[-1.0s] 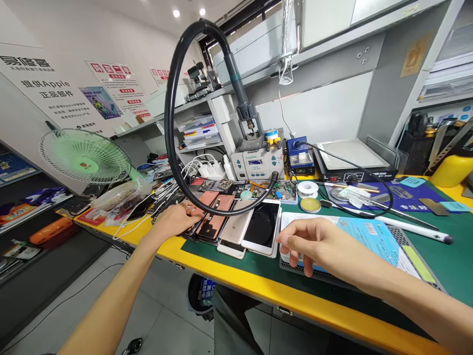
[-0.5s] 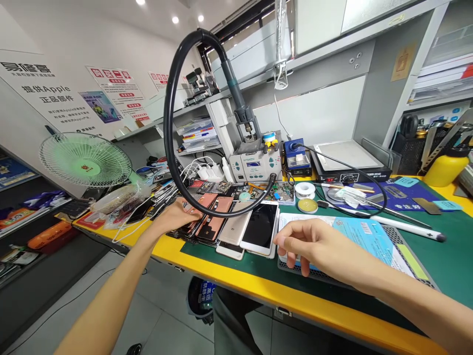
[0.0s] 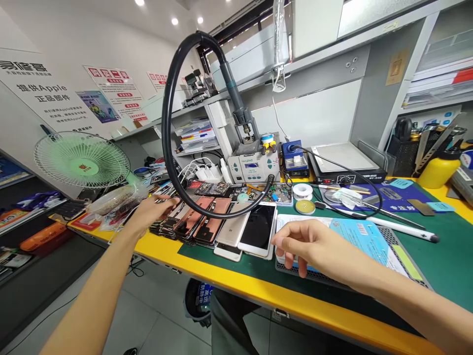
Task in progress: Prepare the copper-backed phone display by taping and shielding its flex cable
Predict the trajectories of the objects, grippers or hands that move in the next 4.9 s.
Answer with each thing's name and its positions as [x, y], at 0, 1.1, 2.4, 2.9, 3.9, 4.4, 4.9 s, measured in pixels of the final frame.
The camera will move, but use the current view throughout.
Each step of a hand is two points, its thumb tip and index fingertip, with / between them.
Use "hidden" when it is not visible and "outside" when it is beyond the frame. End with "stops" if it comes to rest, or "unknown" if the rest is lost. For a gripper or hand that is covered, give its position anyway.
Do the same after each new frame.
copper-backed phone display: hidden [287, 176] [293, 199] [296, 213] [289, 191] [284, 191] [282, 187]
white pen-shaped tool: [403, 228] [403, 228] [403, 228] [403, 228] [403, 228] [352, 208] [366, 146]
right hand: [275, 242]/[277, 253] [307, 188]/[303, 189] [335, 170]/[336, 186] [329, 175]/[339, 190] [375, 191]/[373, 189] [375, 214]/[374, 209] [394, 160]/[395, 156]

